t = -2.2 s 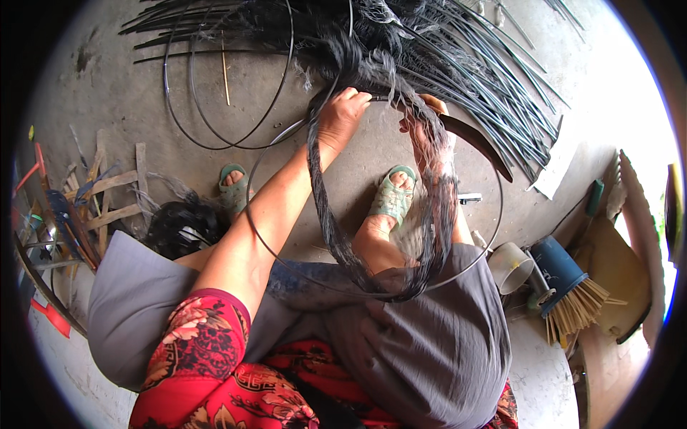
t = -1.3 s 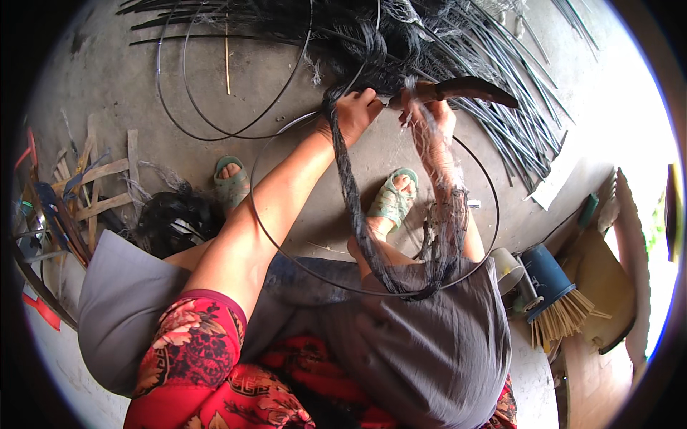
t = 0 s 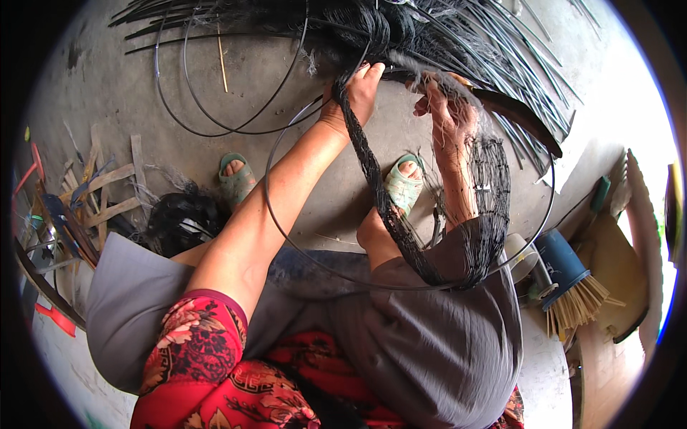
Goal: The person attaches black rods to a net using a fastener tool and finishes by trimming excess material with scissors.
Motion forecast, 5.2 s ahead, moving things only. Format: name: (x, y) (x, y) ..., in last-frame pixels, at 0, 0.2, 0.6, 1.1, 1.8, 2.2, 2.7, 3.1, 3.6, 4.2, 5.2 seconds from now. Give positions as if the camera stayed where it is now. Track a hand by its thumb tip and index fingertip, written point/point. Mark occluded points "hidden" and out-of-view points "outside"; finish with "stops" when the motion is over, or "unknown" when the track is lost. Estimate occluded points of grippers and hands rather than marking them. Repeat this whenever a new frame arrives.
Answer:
black rod hoop: (408, 180) (401, 188) (469, 91) (511, 214) (486, 290) (494, 290) (490, 287) (478, 277) (483, 276) (464, 283) (477, 274)
black mesh net: (416, 172) (412, 183) (249, 103) (479, 151) (500, 255) (503, 259) (489, 242) (484, 232) (491, 234) (494, 240) (505, 234)
curved knife with wooden handle: (496, 103) (473, 94) (476, 172) (502, 220) stops
left hand: (358, 76)/(371, 66) (369, 84)/(372, 73) (410, 117)/(412, 103) (480, 247)/(483, 239) (482, 304)/(484, 295) (481, 305)/(474, 305) (473, 301)/(473, 291) (462, 294)/(469, 288) (456, 304)/(460, 293) (454, 314)/(456, 303) (458, 305)/(462, 302)
right hand: (416, 91)/(415, 87) (427, 124)/(431, 122) (466, 214)/(475, 212) (532, 234)/(527, 205) (531, 277)/(511, 280) (530, 277)/(509, 278) (529, 291)/(505, 293) (525, 276)/(517, 268) (548, 273)/(523, 296) (561, 259)/(529, 289) (565, 252)/(530, 287)

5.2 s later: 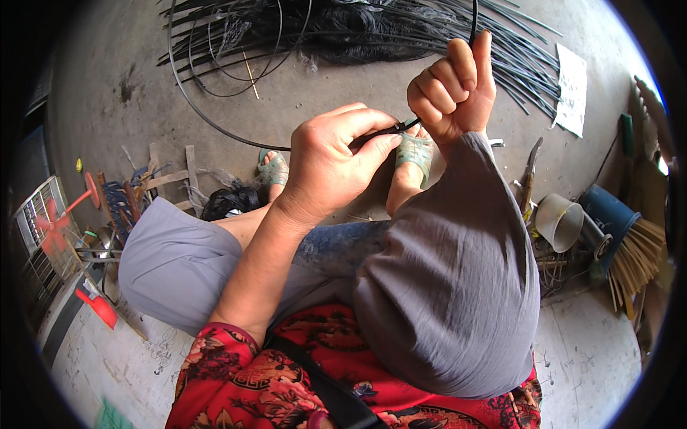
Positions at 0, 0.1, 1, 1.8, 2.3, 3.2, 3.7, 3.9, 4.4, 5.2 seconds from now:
black rod hoop: (322, 48) (329, 49) (417, 66) (426, 76) (329, 44) hidden outside (123, 427) (157, 418) (318, 367)
red-handled scissors: hidden hidden hidden hidden (475, 245) outside outside outside (299, 422) (510, 244)
left hand: (380, 134)/(380, 126) (383, 138)/(383, 129) (406, 150)/(414, 155) (386, 120)/(405, 128) (145, 99)/(179, 52) unknown
right hand: (477, 30)/(463, 79) (476, 26)/(463, 80) (494, 37)/(487, 92) (469, 44)/(425, 43) (485, 232)/(488, 232) outside outside outside (316, 376)/(302, 408) (500, 233)/(507, 231)

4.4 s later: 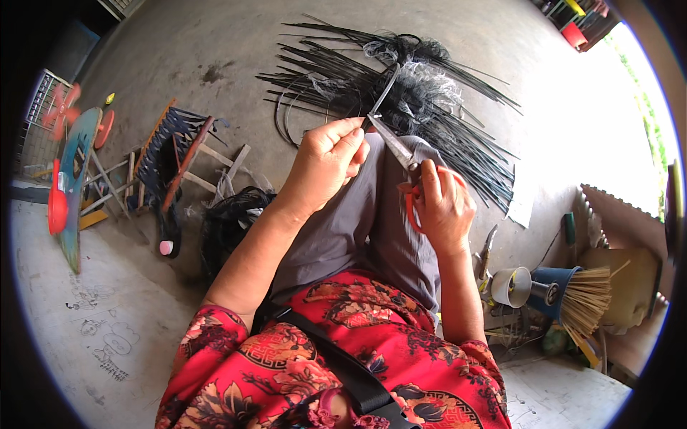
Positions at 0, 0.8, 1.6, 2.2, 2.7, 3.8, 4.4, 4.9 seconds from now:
black rod hoop: (378, 104) (416, 160) (425, 160) (370, 117) (371, 138) (390, 156) (408, 159) (409, 161)
red-handled scissors: (413, 169) (471, 271) (452, 275) stops
metal fastener pliers: (458, 222) (458, 222) (463, 221) (422, 178) (417, 180) (405, 180) (400, 180) (395, 181)
left hand: (351, 131)/(363, 128) (396, 173)/(406, 183) (406, 175)/(408, 180) (360, 161)/(367, 170) (344, 157)/(356, 173) (375, 179)/(376, 167) (376, 173)/(384, 161) (377, 171)/(379, 160)
right hand: (404, 185)/(417, 160) (463, 264)/(467, 267) (447, 230)/(447, 233) (373, 209)/(371, 196) (388, 202)/(385, 209) (379, 202)/(381, 188) (377, 209)/(380, 183) (375, 209)/(377, 187)

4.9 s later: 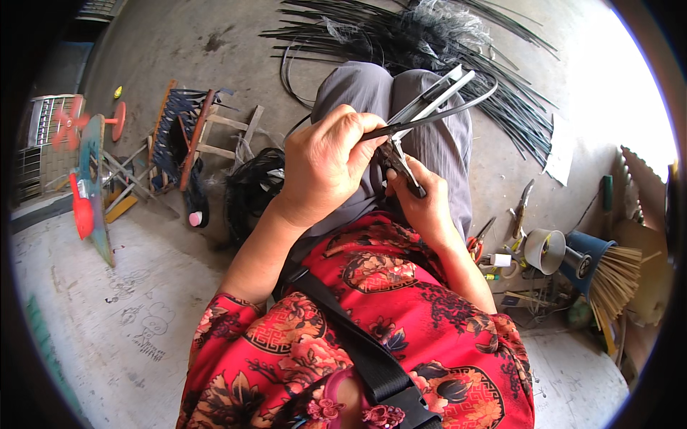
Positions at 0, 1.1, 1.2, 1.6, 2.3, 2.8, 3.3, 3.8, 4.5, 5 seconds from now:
black rod hoop: (408, 120) (371, 128) (371, 136) (372, 153) (356, 153) (356, 155) (359, 154) (361, 155) (362, 152) (365, 145)
metal fastener pliers: (399, 142) (390, 204) (386, 210) (374, 212) (354, 197) (356, 194) (358, 193) (359, 196) (357, 197) (355, 201)
left hand: (368, 135)/(367, 123) (356, 194)/(359, 170) (356, 198)/(358, 174) (351, 202)/(355, 182) (337, 207)/(324, 170) (337, 199)/(330, 173) (335, 197)/(332, 177) (336, 199)/(329, 180) (333, 202)/(332, 172) (336, 185)/(340, 180)
right hand: (381, 174)/(382, 147) (466, 278)/(392, 190) (464, 265)/(400, 189) (402, 226)/(390, 207) (379, 214)/(364, 193) (364, 231)/(367, 201) (368, 226)/(366, 201) (369, 232)/(365, 206) (371, 238)/(366, 208) (370, 242)/(366, 212)

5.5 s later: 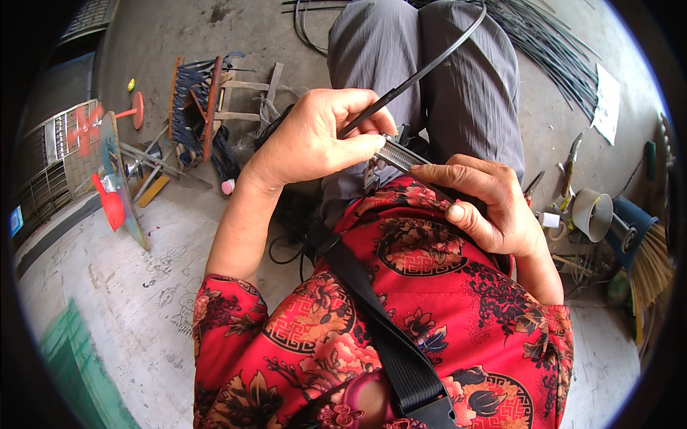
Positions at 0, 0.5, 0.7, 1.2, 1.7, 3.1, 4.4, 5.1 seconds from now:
black rod hoop: (408, 82) (411, 79) (409, 78) (339, 26) (315, 5) (271, 36) outside outside
metal fastener pliers: (399, 159) (403, 152) (401, 149) (380, 94) (427, 51) (424, 36) (445, 9) (449, 4)
left hand: (372, 143)/(378, 136) (371, 128)/(384, 126) (366, 132)/(383, 119) (341, 120)/(343, 72) (287, 77)/(317, 53) (320, 77)/(295, 39) (327, 40)/(308, 2) (357, 16)/outside
right hand: (425, 214)/(412, 170) (432, 210)/(414, 163) (436, 209)/(416, 159) (465, 187)/(401, 103) (403, 133)/(405, 129) (417, 133)/(419, 122) (426, 75)/(442, 74) (419, 47)/(437, 55)

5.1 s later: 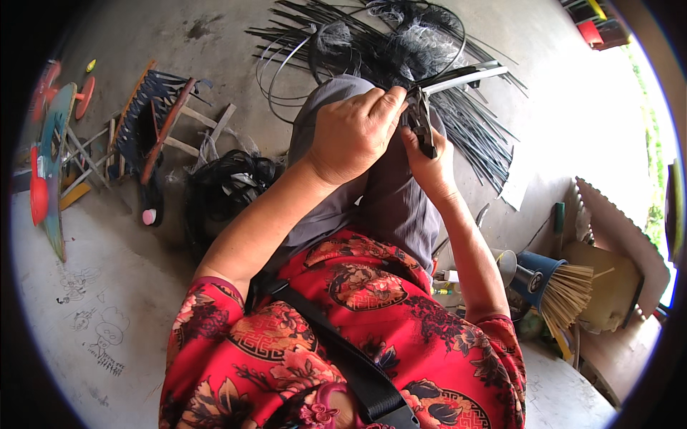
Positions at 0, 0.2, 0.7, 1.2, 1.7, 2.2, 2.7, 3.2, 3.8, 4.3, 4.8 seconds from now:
black rod hoop: (367, 66) (382, 65) (383, 38) (407, 75) (429, 77) (362, 67) (365, 98) (405, 86) (376, 60) (363, 85) (332, 83)
metal fastener pliers: (424, 107) (434, 110) (415, 132) (408, 128) (435, 123) (433, 175) (419, 188) (447, 155) (422, 125) (405, 130) (403, 118)
left hand: (391, 109)/(391, 89) (398, 102)/(401, 83) (340, 65)/(347, 60) (370, 93)/(374, 88) (403, 107)/(405, 108) (368, 113)/(369, 117) (378, 134)/(381, 142) (380, 121)/(388, 134) (373, 117)/(386, 121) (346, 124)/(356, 153) (354, 122)/(345, 126)
right hand: (397, 131)/(404, 138) (404, 138)/(416, 142) (378, 172)/(378, 163) (375, 169)/(375, 155) (415, 167)/(417, 144) (362, 190)/(364, 166) (371, 207)/(374, 203) (416, 193)/(418, 177) (403, 173)/(408, 176) (390, 174)/(399, 169) (390, 164)/(402, 167)

